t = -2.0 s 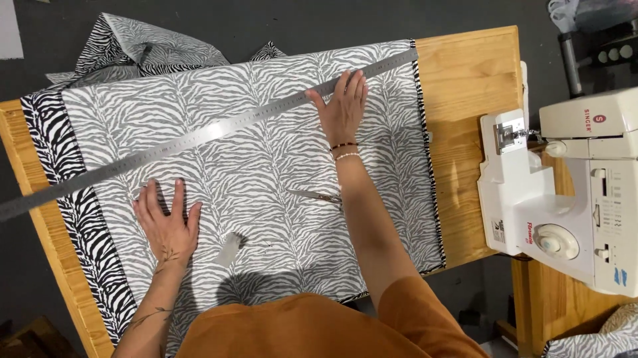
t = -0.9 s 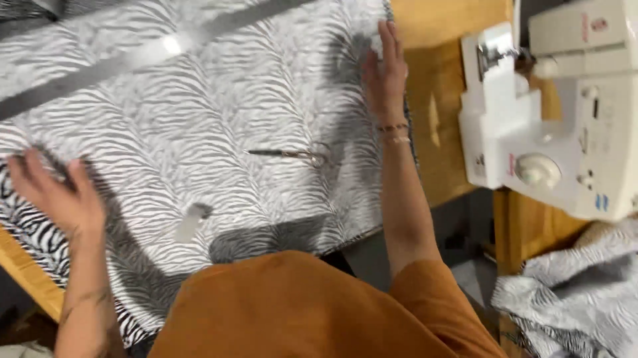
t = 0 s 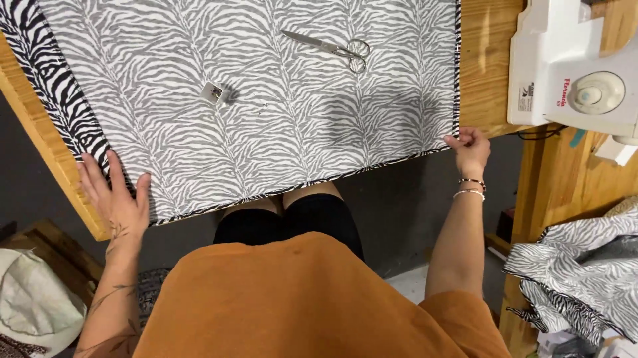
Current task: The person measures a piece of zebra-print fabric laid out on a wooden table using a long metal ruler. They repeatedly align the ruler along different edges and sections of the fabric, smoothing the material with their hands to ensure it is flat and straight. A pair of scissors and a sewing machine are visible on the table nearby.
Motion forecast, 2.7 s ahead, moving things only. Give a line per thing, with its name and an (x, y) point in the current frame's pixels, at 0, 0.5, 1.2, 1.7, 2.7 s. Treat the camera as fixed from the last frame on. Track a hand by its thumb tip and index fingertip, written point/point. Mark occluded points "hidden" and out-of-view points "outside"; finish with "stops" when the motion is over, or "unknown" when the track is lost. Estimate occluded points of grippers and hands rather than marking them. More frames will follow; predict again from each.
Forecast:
folded zebra-print fabric: (249, 75) (251, 65) (247, 40) stops
left hand: (145, 175)/(109, 151) (127, 95)/(115, 81) outside outside outside
right hand: (444, 137)/(457, 132) (466, 131)/(463, 130) (441, 42)/(458, 21) outside outside

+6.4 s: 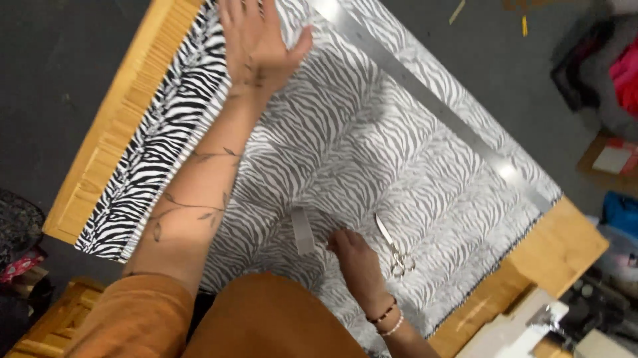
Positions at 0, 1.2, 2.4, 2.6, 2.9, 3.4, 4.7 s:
folded zebra-print fabric: (334, 174) (306, 164) (308, 162) (307, 161) (310, 164) (306, 164) (340, 189)
left hand: (312, 20)/outside (293, 18)/outside (285, 47)/(252, 10) (286, 47)/(251, 11) (287, 48)/(249, 8) (286, 51)/(244, 8) (257, 243)/(262, 211)
right hand: (332, 247)/(335, 249) outside outside outside outside outside (392, 282)/(416, 277)

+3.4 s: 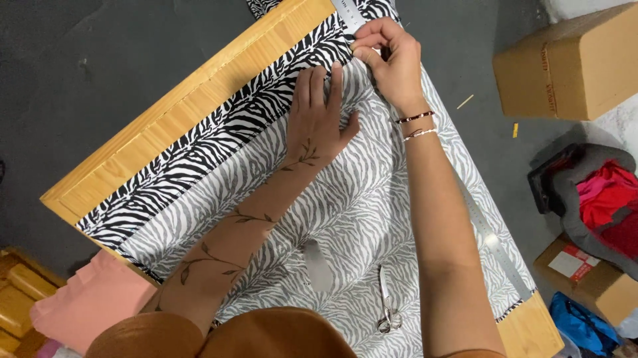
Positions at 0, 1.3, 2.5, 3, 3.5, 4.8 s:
folded zebra-print fabric: (324, 204) (343, 232) stops
small clear plastic pin box: (318, 266) (318, 266) (436, 206) (370, 130) stops
left hand: (356, 108)/(337, 65) (272, 275)/(291, 245) (441, 225)/(452, 212) (360, 266)/(368, 254) (328, 283)/(323, 284) (289, 271)/(300, 262)
right hand: (355, 47)/(358, 37) (383, 344)/(408, 345) (438, 264)/(435, 259) (339, 309)/(347, 298) (329, 299)/(332, 303) outside/(427, 353)

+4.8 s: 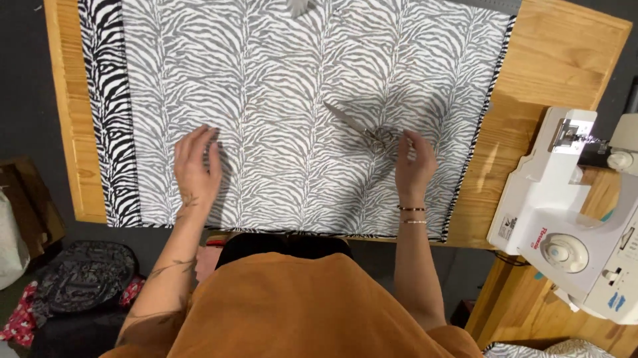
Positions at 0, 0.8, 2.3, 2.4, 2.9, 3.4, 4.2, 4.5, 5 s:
folded zebra-print fabric: (294, 104) (294, 104) (292, 148) (291, 163) (284, 178) (285, 190) (290, 178) (289, 180) (288, 173)
metal scissors: (365, 130) (414, 54) (398, 157) stops
left hand: (214, 143)/(214, 131) (244, 177)/(205, 141) (241, 216)/(222, 189) (241, 228)/(223, 203) (230, 254)/(218, 236) (272, 266)/(240, 220) (263, 238)/(237, 216) (257, 217)/(228, 192) (252, 232)/(227, 204)
right hand: (406, 137)/(407, 129) (427, 61)/(426, 54) (381, 198)/(402, 180) (381, 207)/(401, 189) (371, 242)/(390, 222) (360, 226)/(376, 207) (360, 233)/(371, 214) (351, 224)/(358, 204) (353, 235)/(356, 213)

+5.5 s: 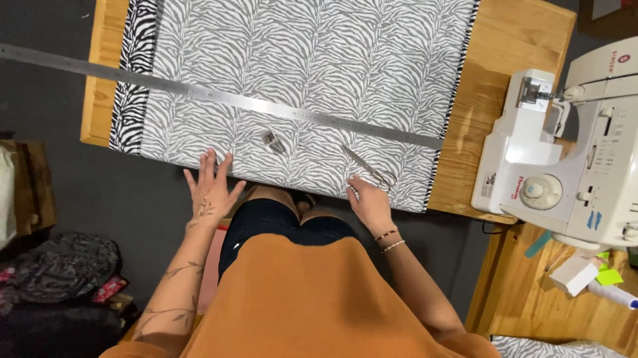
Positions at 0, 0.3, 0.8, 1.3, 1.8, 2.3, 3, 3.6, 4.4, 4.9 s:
folded zebra-print fabric: (289, 94) (288, 78) (288, 78) (288, 78) (288, 78) (288, 78) (288, 78) (290, 76) (292, 70) (297, 63)
metal scissors: (369, 168) (358, 158) (357, 146) (359, 79) (362, 85) stops
small clear plastic pin box: (271, 140) (271, 140) (270, 122) (292, 41) (294, 46) stops
left hand: (244, 182)/(230, 155) (246, 179)/(230, 156) (275, 138)/(275, 121) (295, 54)/(295, 35) (268, 118)/(264, 100) (251, 136)/(250, 123) (293, 129)/(285, 88) (280, 126)/(257, 82) (276, 129)/(254, 86) (272, 130)/(257, 97)
right hand: (347, 190)/(347, 181) (351, 179)/(351, 171) (355, 154)/(354, 145) (352, 81)/(347, 64) (293, 165)/(307, 159) (301, 147)/(300, 153) (350, 49)/(349, 40) (363, 135)/(372, 119) (359, 143)/(369, 125) (349, 149)/(369, 127)

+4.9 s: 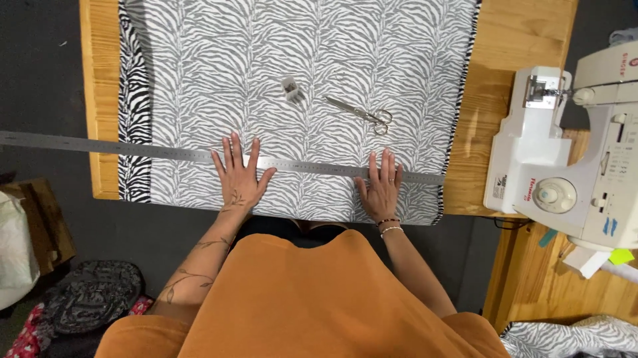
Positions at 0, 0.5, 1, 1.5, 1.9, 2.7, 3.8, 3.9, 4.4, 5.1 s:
long metal ruler: (221, 158) (219, 158) (220, 151) (218, 154) (215, 151) (221, 137) stops
folded zebra-print fabric: (294, 104) (288, 114) (293, 109) (292, 96) (290, 81) (286, 78) (294, 75) (294, 75) (298, 70) (301, 78)
left hand: (276, 169)/(257, 139) (267, 166)/(253, 141) (220, 189)/(189, 172) (210, 158)/(193, 141) (161, 66)/(118, 41) outside outside outside outside outside
right hand: (354, 177)/(372, 153) (354, 176)/(371, 153) (353, 168)/(369, 145) (356, 176)/(362, 163) (371, 156)/(375, 148) (394, 10)/outside outside outside stops

